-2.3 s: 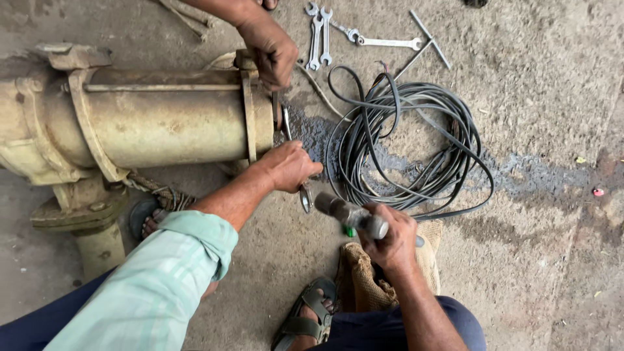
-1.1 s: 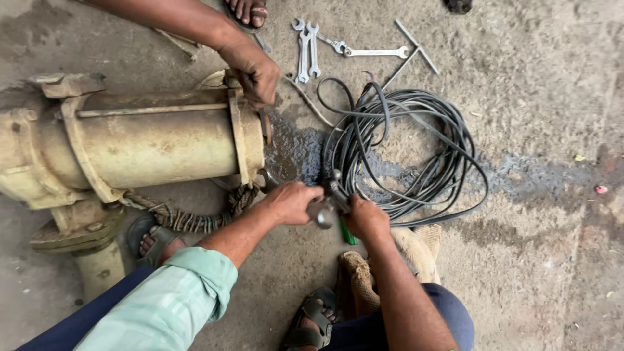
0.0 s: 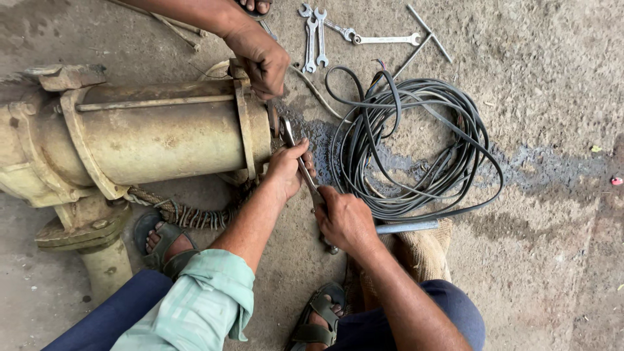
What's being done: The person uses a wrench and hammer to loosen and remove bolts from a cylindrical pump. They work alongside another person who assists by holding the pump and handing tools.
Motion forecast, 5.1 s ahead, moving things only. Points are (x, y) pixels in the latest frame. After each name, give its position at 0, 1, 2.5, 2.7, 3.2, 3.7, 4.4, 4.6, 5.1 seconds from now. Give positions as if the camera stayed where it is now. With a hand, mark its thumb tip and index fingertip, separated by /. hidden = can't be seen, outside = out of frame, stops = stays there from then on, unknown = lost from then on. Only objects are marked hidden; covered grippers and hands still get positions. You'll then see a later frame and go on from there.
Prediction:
large open-ended wrench: (304, 170) (295, 167) (291, 194) (300, 199) (303, 202) (299, 201) (289, 198) (288, 199) (299, 205)
left hand: (307, 139)/(309, 143) (296, 139)/(296, 153) (297, 186)/(288, 179) (297, 211)/(294, 203) (301, 219)/(306, 213) (306, 221)/(304, 220) (304, 199)/(305, 196) (301, 199)/(303, 195) (302, 202)/(303, 202)
right hand: (318, 207)/(322, 191) (308, 201)/(306, 192) (338, 227)/(342, 227) (339, 228)/(340, 227) (318, 233)/(326, 221) (321, 230)/(326, 218) (319, 224)/(328, 213) (323, 222)/(331, 210) (321, 216)/(334, 203)

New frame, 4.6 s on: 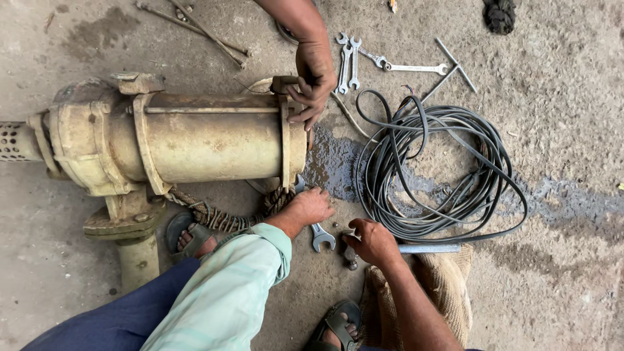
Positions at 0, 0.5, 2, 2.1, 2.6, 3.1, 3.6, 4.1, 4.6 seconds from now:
metal-handled hammer: (403, 249) (403, 249) (403, 249) (403, 249) (403, 249) (403, 249) (407, 244) (373, 226) (416, 262)
large open-ended wrench: (311, 213) (322, 219) (330, 178) (329, 180) (329, 182) (327, 189) (329, 187) (326, 179) (318, 187)
left hand: (324, 214)/(326, 210) (324, 217)/(325, 217) (318, 187)/(325, 182) (320, 189)/(323, 183) (322, 187)/(321, 179) (319, 197)/(315, 180) (322, 182)/(320, 175) (322, 173)/(316, 170) (320, 179)/(312, 173)
right hand: (344, 238)/(352, 227) (343, 231)/(355, 220) (333, 207)/(338, 203) (328, 212)/(336, 207) (337, 217)/(341, 211) (326, 214)/(330, 202) (372, 244)/(371, 243) (389, 243)/(388, 224) (397, 240)/(395, 239)

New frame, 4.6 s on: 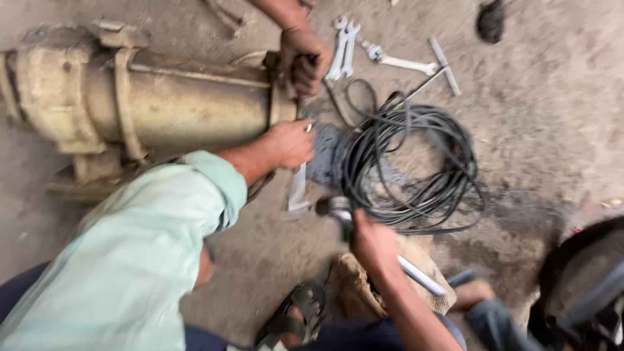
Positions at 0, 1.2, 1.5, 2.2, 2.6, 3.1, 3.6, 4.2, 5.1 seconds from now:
metal-handled hammer: (385, 249) (385, 210) (389, 215) stops
large open-ended wrench: (301, 169) (261, 302) stops
left hand: (303, 162)/(296, 155) (294, 101)/(268, 57) (296, 124)/(267, 64) (290, 124)/(264, 75) (286, 121)/(263, 76) (279, 120)/(261, 75) (277, 117)/(261, 77) (279, 115)/(263, 78) (280, 112)/(264, 80)
right hand: (370, 227)/(369, 226) (335, 156)/(333, 158) (316, 108)/(296, 121) (298, 103)/(291, 107) (294, 106)/(288, 112) (326, 106)/(291, 113) (296, 103)/(290, 108) (298, 107)/(286, 115) (280, 205)/(283, 204)

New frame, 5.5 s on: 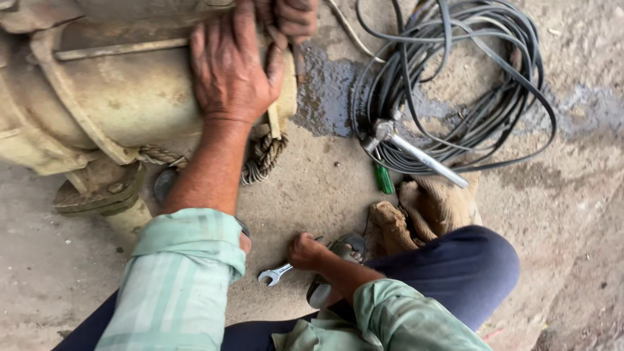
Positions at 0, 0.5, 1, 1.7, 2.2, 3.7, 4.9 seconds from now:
large open-ended wrench: (291, 264) (303, 220) (313, 195) (369, 63) outside (356, 58) (340, 70)
left hand: (277, 48)/outside (280, 40)/outside (278, 48)/outside (276, 51)/outside (274, 54)/outside (278, 54)/(245, 5) (277, 51)/(248, 6)
right hand: (283, 252)/(282, 244) (304, 215)/(295, 205) (321, 182)/(324, 178) (368, 34)/(364, 33) outside (363, 64)/(365, 54) (345, 66)/(347, 54)

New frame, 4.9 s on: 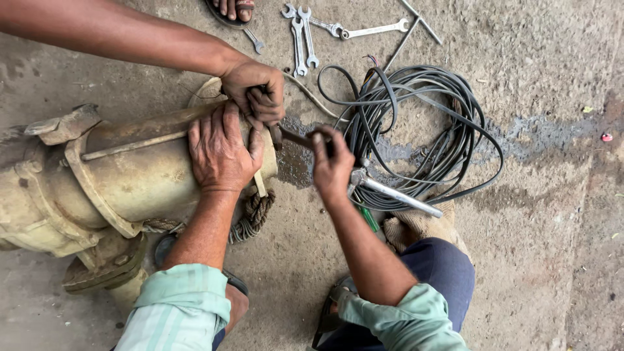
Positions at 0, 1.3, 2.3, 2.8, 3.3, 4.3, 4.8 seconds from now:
large open-ended wrench: (304, 142) (330, 141) (310, 136) (306, 133) (296, 126) (303, 171) (298, 169)
left hand: (257, 129)/(230, 100) (255, 131)/(232, 104) (256, 138)/(228, 110) (251, 137)/(224, 111) (249, 138)/(226, 114) (254, 144)/(223, 108) (254, 135)/(220, 100)
right hand: (313, 133)/(313, 124) (341, 156)/(348, 146) (316, 130)/(324, 116) (312, 125)/(319, 111) (299, 113)/(302, 101) (303, 178)/(307, 168) (303, 188)/(307, 177)

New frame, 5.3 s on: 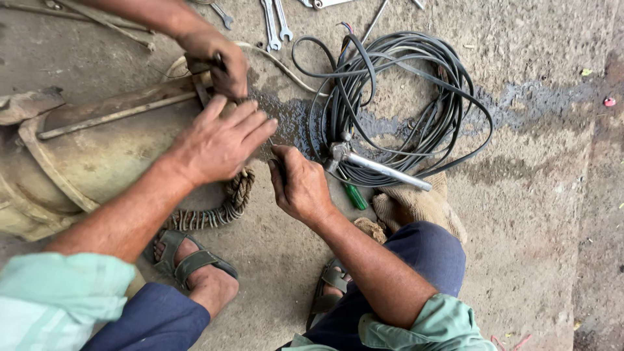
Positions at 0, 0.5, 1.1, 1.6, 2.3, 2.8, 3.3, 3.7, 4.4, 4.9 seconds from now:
metal-handled hammer: (380, 169) (380, 169) (384, 168) (383, 175) (411, 202) (414, 242) (388, 153) (369, 161) (405, 148) (418, 151)
large open-ended wrench: (272, 146) (287, 149) (300, 144) (300, 148) (307, 146) (315, 146) (314, 139) (305, 141) (296, 141) (286, 152)
left hand: (252, 147)/(267, 123) (270, 142)/(275, 130) (292, 126)/(292, 114) (296, 128)/(294, 118) (300, 125)/(296, 111) (303, 124)/(300, 109) (303, 121)/(298, 106) (302, 120)/(297, 109) (296, 119)/(291, 112) (289, 117)/(284, 111)
right hand: (273, 164)/(279, 150) (288, 167)/(292, 146) (370, 163)/(372, 147) (365, 140)/(364, 144) (380, 246)/(385, 201) (451, 294)/(450, 246) (428, 156)/(421, 151) (433, 149)/(424, 154) (422, 157)/(410, 149) (415, 149)/(423, 157)

